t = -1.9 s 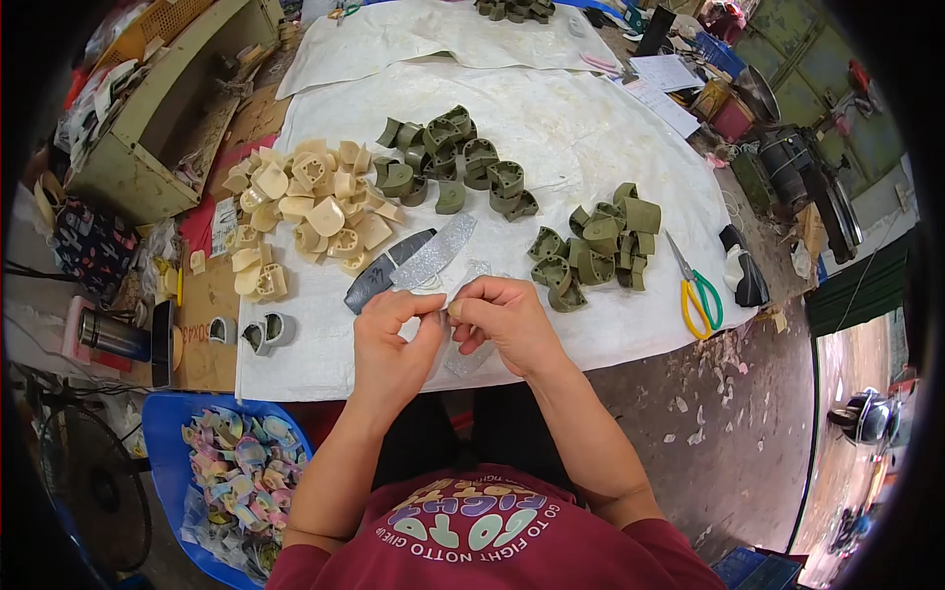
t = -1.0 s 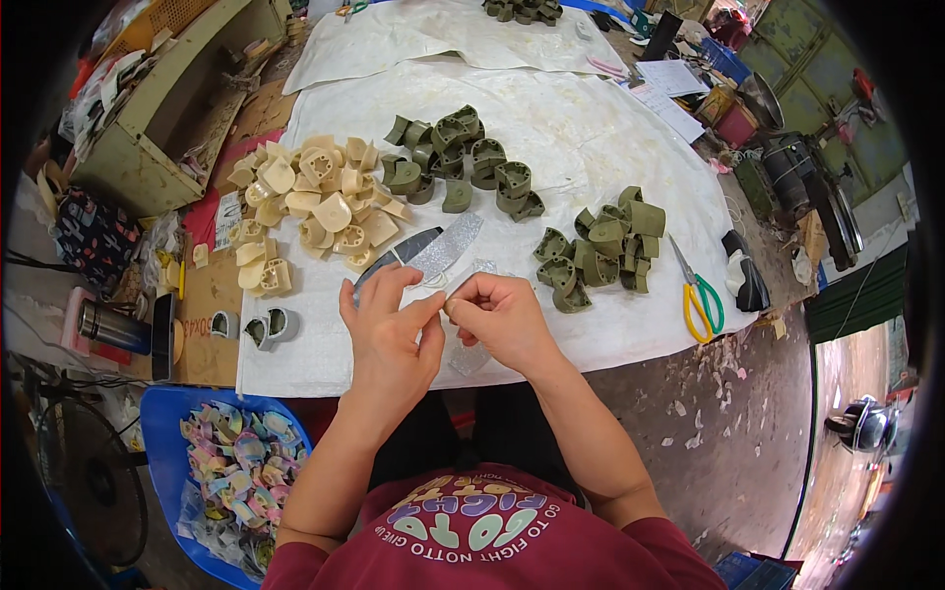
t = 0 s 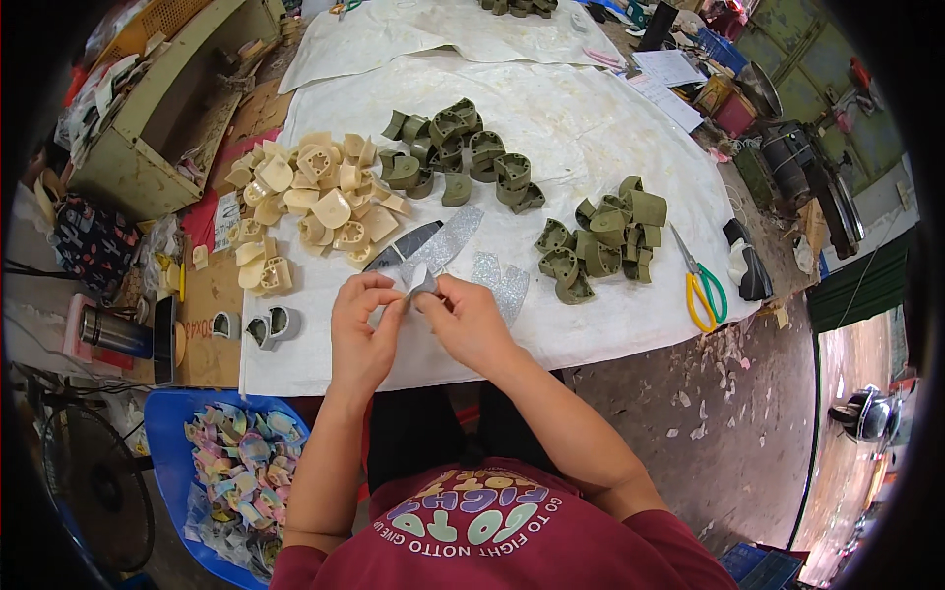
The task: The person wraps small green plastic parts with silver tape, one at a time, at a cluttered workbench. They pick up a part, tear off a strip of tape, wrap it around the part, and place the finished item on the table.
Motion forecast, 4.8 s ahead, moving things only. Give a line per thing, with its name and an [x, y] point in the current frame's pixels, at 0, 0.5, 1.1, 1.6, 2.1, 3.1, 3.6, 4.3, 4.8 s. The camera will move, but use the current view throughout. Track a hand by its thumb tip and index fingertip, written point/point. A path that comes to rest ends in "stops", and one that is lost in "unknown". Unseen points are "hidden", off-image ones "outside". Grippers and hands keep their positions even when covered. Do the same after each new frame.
green plastic heel part: [558, 264] [558, 264] [558, 264] [538, 262] [514, 258] [543, 291] [481, 304] [457, 311] [460, 312]
green plastic heel part: [554, 236] [554, 236] [554, 236] [557, 235] [540, 228] [537, 251] stops
silver glitter tape strip: [409, 280] [194, 310] [621, 331] [600, 320] [580, 291] [560, 320] [530, 349] [483, 339] [485, 336]
silver glitter tape strip: [424, 286] [435, 308] [492, 280] stops
left hand: [394, 306]/[392, 301] [165, 323]/[169, 316] [555, 288]/[533, 249] [536, 279]/[529, 233] [501, 273]/[493, 220] [517, 302]/[531, 282] [450, 316]/[463, 288] [436, 319]/[449, 278] [440, 327]/[447, 274]
right hand: [417, 300]/[427, 309] [459, 298]/[469, 288] [632, 324]/[625, 319] [602, 314]/[601, 304] [578, 286]/[581, 282] [560, 323]/[560, 305] [551, 348]/[531, 326] [501, 337]/[492, 257] [503, 337]/[496, 260]

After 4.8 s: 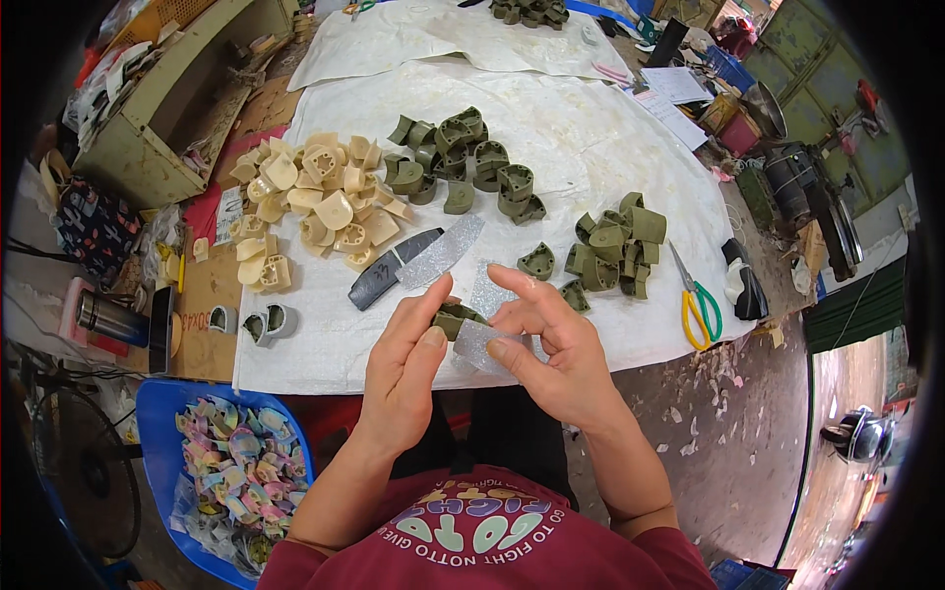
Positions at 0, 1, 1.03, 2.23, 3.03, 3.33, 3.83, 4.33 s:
green plastic heel part: [458, 320] [504, 362] [504, 362] [489, 352] [485, 356] [490, 358] [502, 372] [499, 366]
silver glitter tape strip: [481, 345] [545, 327] [546, 327] [529, 353] [503, 356] [501, 351] [501, 369] [498, 366]
left hand: [437, 334]/[446, 281] [505, 390]/[454, 297] [505, 390]/[458, 297] [501, 384]/[480, 345] [488, 388]/[490, 326] [483, 386]/[496, 323] [491, 398]/[507, 335] [478, 360]/[497, 327]
right hand: [499, 347]/[496, 270] [539, 342]/[523, 332] [538, 342]/[522, 332] [516, 355]/[521, 332] [499, 379]/[505, 368] [497, 384]/[509, 372] [492, 397]/[499, 334] [500, 364]/[495, 331]

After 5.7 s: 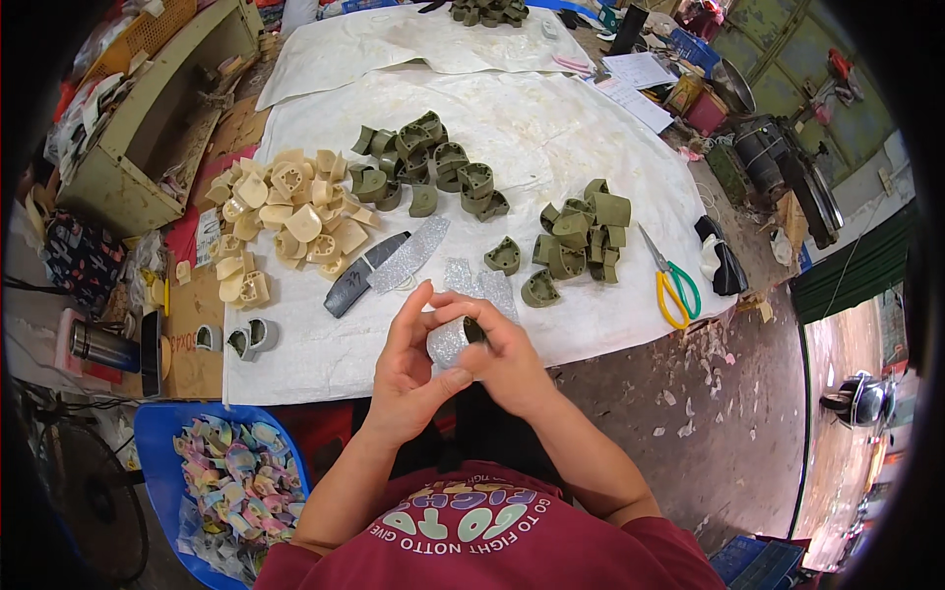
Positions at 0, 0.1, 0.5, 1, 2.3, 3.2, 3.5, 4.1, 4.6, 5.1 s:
green plastic heel part: [455, 342] [456, 343] [459, 360] [428, 346] [452, 376] [438, 321] [427, 334] [415, 312] [400, 308] [227, 310]
silver glitter tape strip: [447, 345] [449, 344] [454, 361] [415, 354] [448, 384] [447, 337] [435, 350] [420, 317] [405, 318] [228, 312]
left hand: [470, 376]/[431, 287] [473, 378]/[428, 286] [473, 394]/[428, 299] [433, 384]/[374, 284] [426, 381]/[447, 269] [414, 340]/[430, 241] [422, 325]/[435, 242] [400, 311]/[397, 243] [386, 280]/[410, 257] [247, 302]/[210, 275]
right hand: [456, 333]/[442, 321] [452, 336]/[439, 323] [470, 323]/[438, 322] [433, 334]/[405, 313] [469, 333]/[462, 331] [445, 340]/[445, 257] [426, 362]/[423, 275] [420, 332]/[403, 267] [429, 290]/[414, 270] [472, 316]/[467, 300]

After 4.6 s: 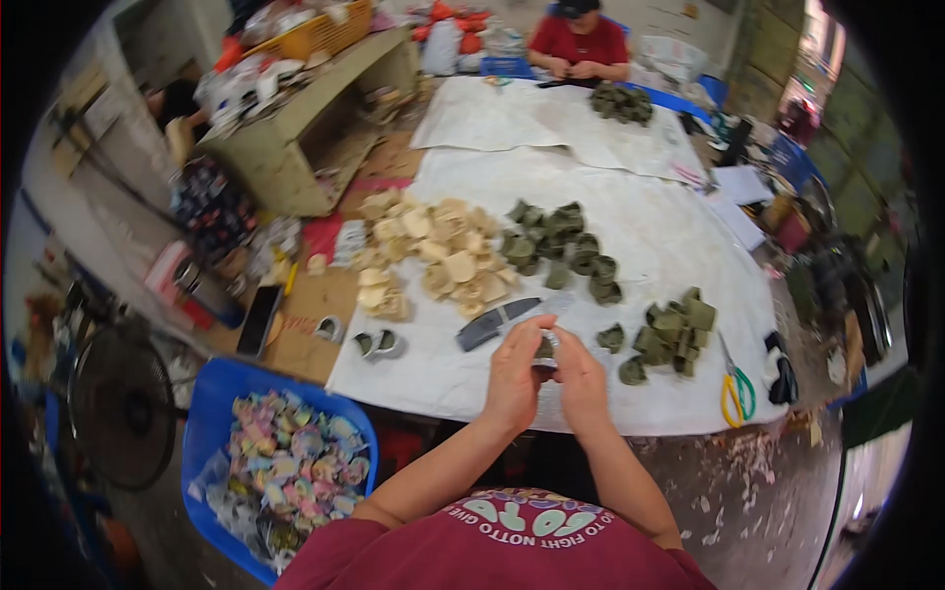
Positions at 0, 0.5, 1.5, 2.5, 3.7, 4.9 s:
green plastic heel part: [543, 355] [373, 314] [361, 321] stops
green plastic heel part: [632, 372] [632, 372] [632, 372] [632, 372] [630, 369] [561, 386]
silver glitter tape strip: [543, 364] [373, 315] [363, 325] stops
silver glitter tape strip: [610, 378] [610, 378] [610, 378] [603, 394] [683, 432] [582, 409]
left hand: [534, 332]/[552, 320] [390, 313]/[363, 279] [576, 395]/[580, 377] [600, 389]/[601, 385] [637, 381]/[634, 356] [544, 369]/[567, 368]
right hand: [562, 349]/[551, 331] [581, 379]/[579, 366] [589, 430]/[601, 405] [611, 430]/[598, 436] [684, 438]/[684, 423] [591, 404]/[594, 366]

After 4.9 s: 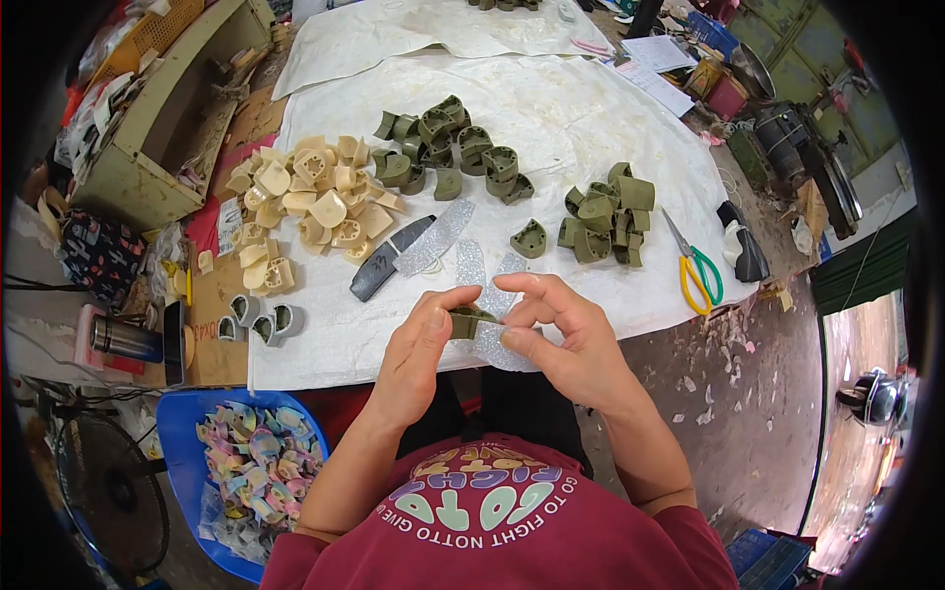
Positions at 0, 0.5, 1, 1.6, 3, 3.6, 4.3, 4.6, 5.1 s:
green plastic heel part: [468, 322] [472, 325] [471, 327] [516, 349] [509, 344] [524, 355] [503, 350] [503, 347] [506, 358]
silver glitter tape strip: [502, 344] [503, 345] [501, 346] [575, 321] [545, 333] [538, 352] [509, 342] [509, 340] [504, 356]
left hand: [439, 307]/[475, 294] [438, 307]/[479, 293] [483, 338]/[471, 283] [515, 383]/[480, 284] [515, 377]/[499, 334] [510, 393]/[515, 333] [492, 379]/[507, 318] [485, 371]/[504, 317] [485, 367]/[499, 323]
right hand: [511, 337]/[501, 287] [510, 335]/[505, 280] [516, 330]/[516, 276] [560, 337]/[543, 326] [537, 338]/[538, 312] [538, 355]/[541, 342] [511, 376]/[520, 366] [504, 367]/[519, 361] [500, 384]/[495, 324]

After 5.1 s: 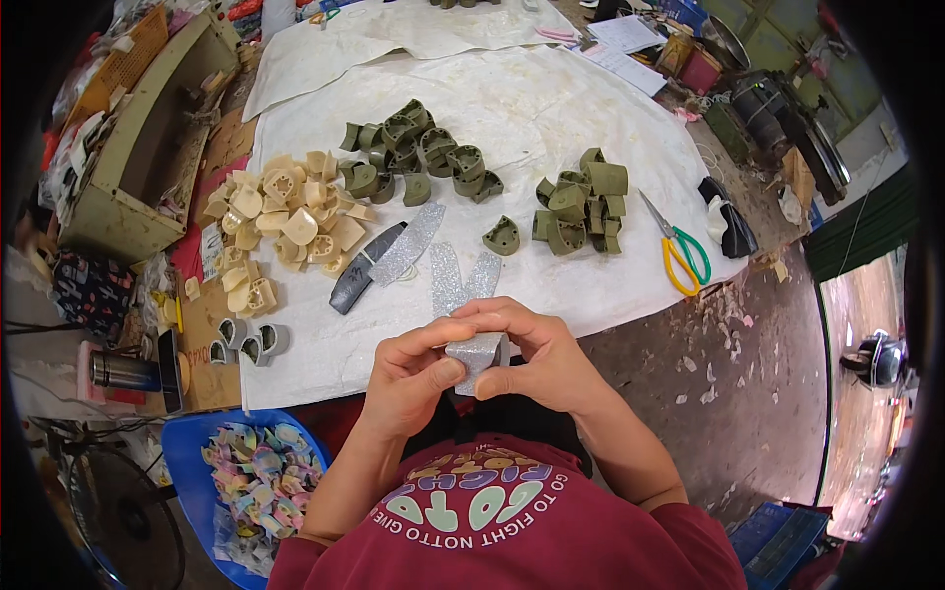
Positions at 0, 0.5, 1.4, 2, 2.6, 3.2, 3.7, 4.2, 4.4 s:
green plastic heel part: [475, 361] [467, 354] [460, 315] [451, 331] [448, 331] [443, 335] [434, 329] [445, 317] [448, 320]
silver glitter tape strip: [475, 358] [455, 353] [448, 323] [441, 337] [438, 335] [427, 339] [433, 326] [432, 324] [451, 337]
left hand: [458, 371]/[467, 326] [429, 339]/[453, 303] [467, 355]/[451, 272] [474, 374]/[417, 276] [463, 368]/[413, 275] [428, 367]/[399, 270] [441, 348]/[423, 278] [452, 352]/[410, 273] [408, 347]/[411, 256]
right hand: [475, 387]/[464, 328] [479, 333]/[466, 309] [469, 294]/[444, 278] [462, 300]/[430, 294] [457, 309]/[430, 276] [458, 325]/[423, 299] [448, 333]/[437, 303] [460, 299]/[447, 267] [444, 349]/[428, 274]

